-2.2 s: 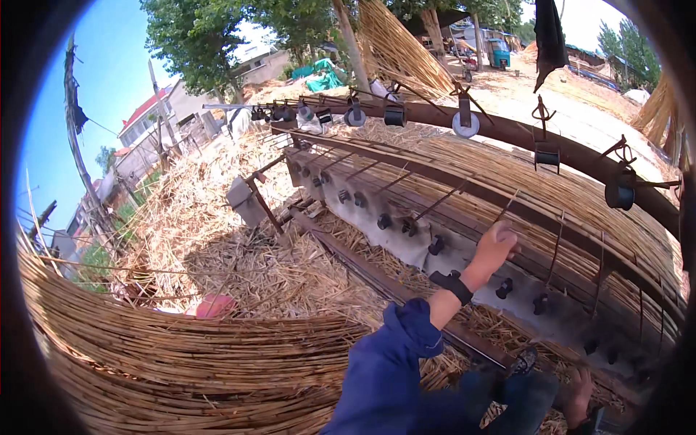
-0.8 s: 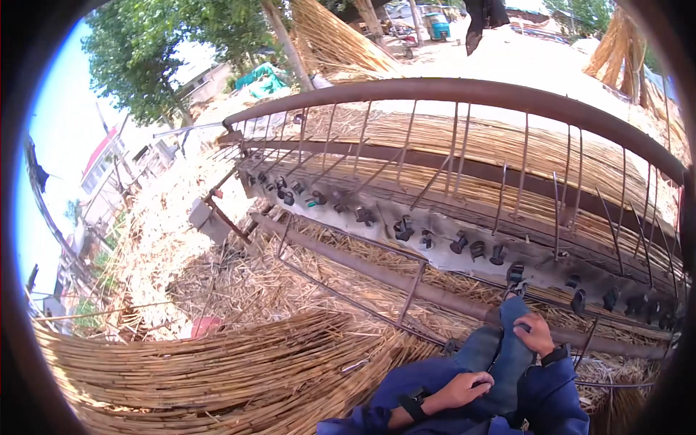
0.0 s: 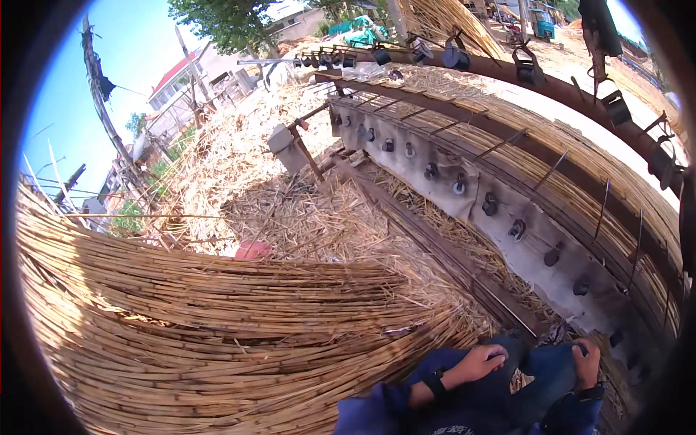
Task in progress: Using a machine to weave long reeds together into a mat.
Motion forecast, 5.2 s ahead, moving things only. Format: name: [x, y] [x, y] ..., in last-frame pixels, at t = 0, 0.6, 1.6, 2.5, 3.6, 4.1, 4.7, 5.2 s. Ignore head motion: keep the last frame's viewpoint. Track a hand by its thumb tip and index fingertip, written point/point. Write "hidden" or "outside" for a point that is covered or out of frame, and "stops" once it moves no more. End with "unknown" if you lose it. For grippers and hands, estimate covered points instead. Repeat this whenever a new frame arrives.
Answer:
long pale reed stalk: hidden hidden [358, 106] hidden [605, 422] [524, 305] [524, 180] [543, 198]
left hand: [503, 357]/[505, 357] [234, 322]/[228, 328] [467, 229]/[459, 221] [589, 337]/[594, 326] [559, 310]/[563, 304] [510, 303]/[525, 293] [498, 172]/[505, 152] [601, 282]/[617, 266]
right hand: [576, 351]/[579, 344] [581, 341]/[581, 339] [581, 326]/[595, 301] unknown

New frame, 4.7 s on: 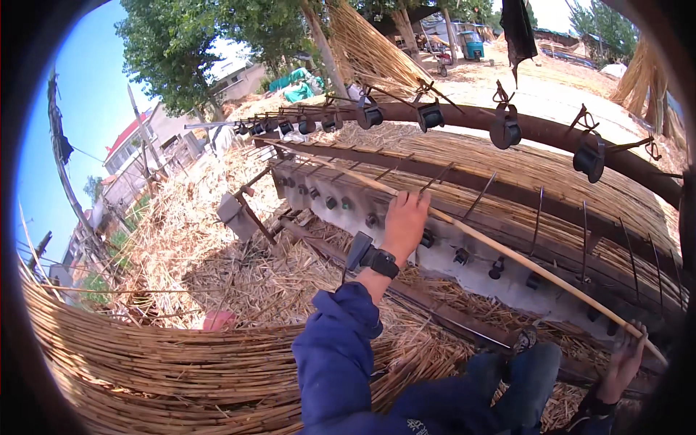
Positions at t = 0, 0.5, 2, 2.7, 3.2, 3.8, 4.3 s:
long pale reed stalk: [446, 219] [469, 230] [641, 277] [644, 249] hidden hidden hidden
left hand: [422, 216]/[425, 197] [546, 289]/[558, 270] [539, 220]/[540, 216] [536, 190]/[535, 182] [504, 267]/[497, 256] [506, 360]/[507, 355] [514, 378]/[515, 375]
right hand: [637, 346]/[637, 333] [616, 307]/[608, 297] [552, 361]/[544, 361] [541, 367]/[536, 367] [535, 379]/[536, 378] [514, 379]/[516, 379] [513, 388]/[514, 389]

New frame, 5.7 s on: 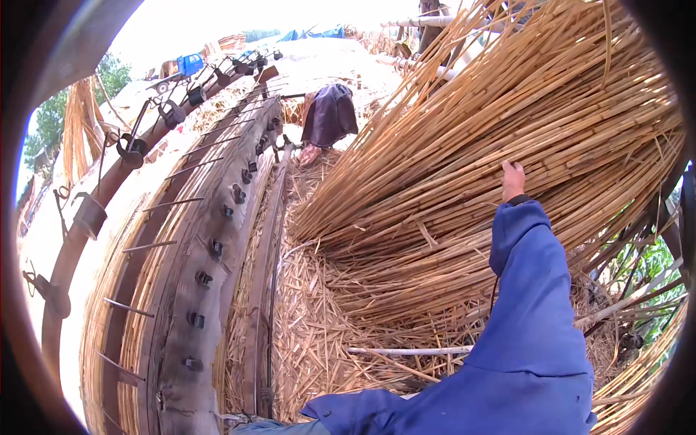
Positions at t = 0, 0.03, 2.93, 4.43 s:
right hand: [501, 161]/[501, 161] [507, 155]/[506, 156] [167, 337]/[157, 331] outside

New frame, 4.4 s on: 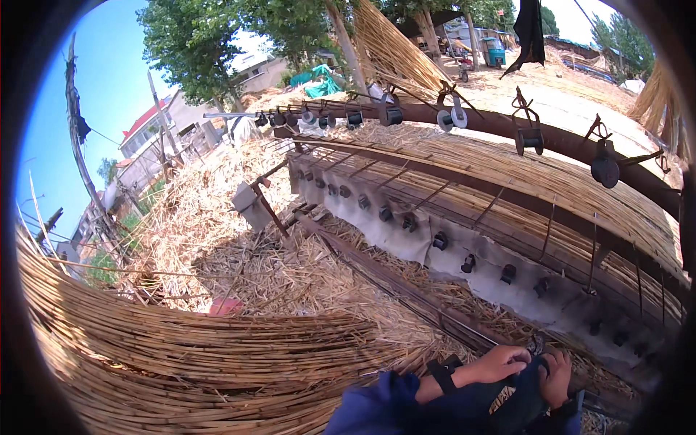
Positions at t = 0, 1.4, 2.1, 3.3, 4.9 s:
left hand: [524, 366]/[527, 362] [496, 395]/[496, 395] [515, 383]/[513, 385] [579, 377]/[592, 353] [394, 262]/[397, 261]

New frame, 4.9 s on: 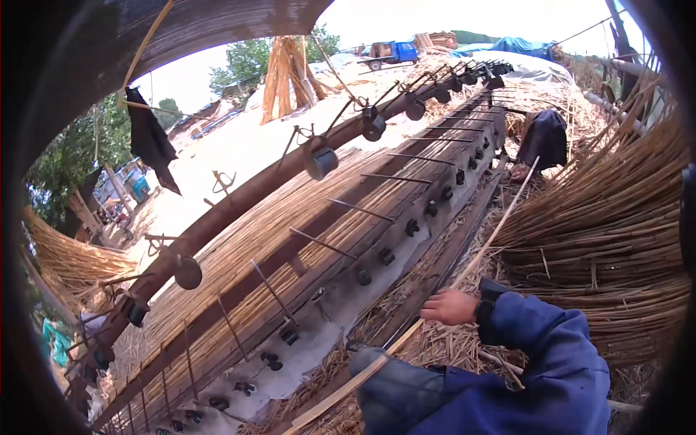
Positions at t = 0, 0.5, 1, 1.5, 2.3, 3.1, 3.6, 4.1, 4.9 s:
long pale reed stalk: [424, 320] [407, 224] [356, 279] [163, 359] [163, 352] [172, 352] [158, 345] [169, 348] [171, 373]
left hand: outside [243, 401]/[250, 389] [214, 429]/[220, 420] [163, 351]/[169, 350] [171, 342]/[179, 351] [185, 374]/[170, 368] [168, 345]/[162, 342] [178, 347]/[167, 336] [348, 426]/[338, 422]
right hand: [436, 319]/[428, 314] [419, 215]/[415, 209] [409, 231]/[401, 225] unknown

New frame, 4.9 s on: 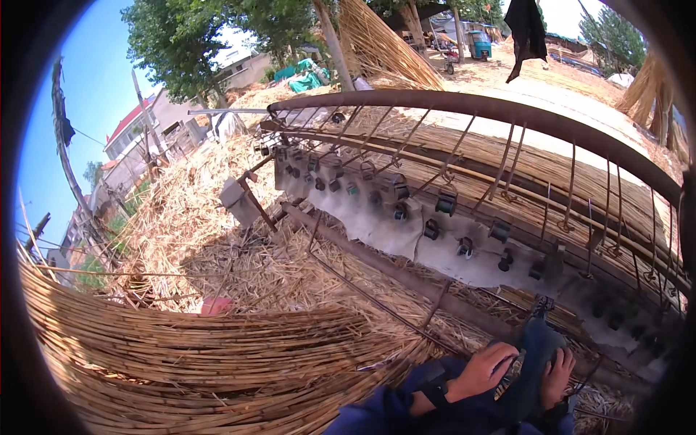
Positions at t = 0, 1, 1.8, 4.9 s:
long pale reed stalk: hidden hidden [200, 336] [447, 203]
left hand: [509, 359]/[514, 350] [365, 346]/[359, 340] [212, 333]/[210, 331] [341, 175]/[340, 167]
right hand: [550, 366]/[561, 352] [556, 339]/[558, 338] [547, 342]/[548, 333] unknown

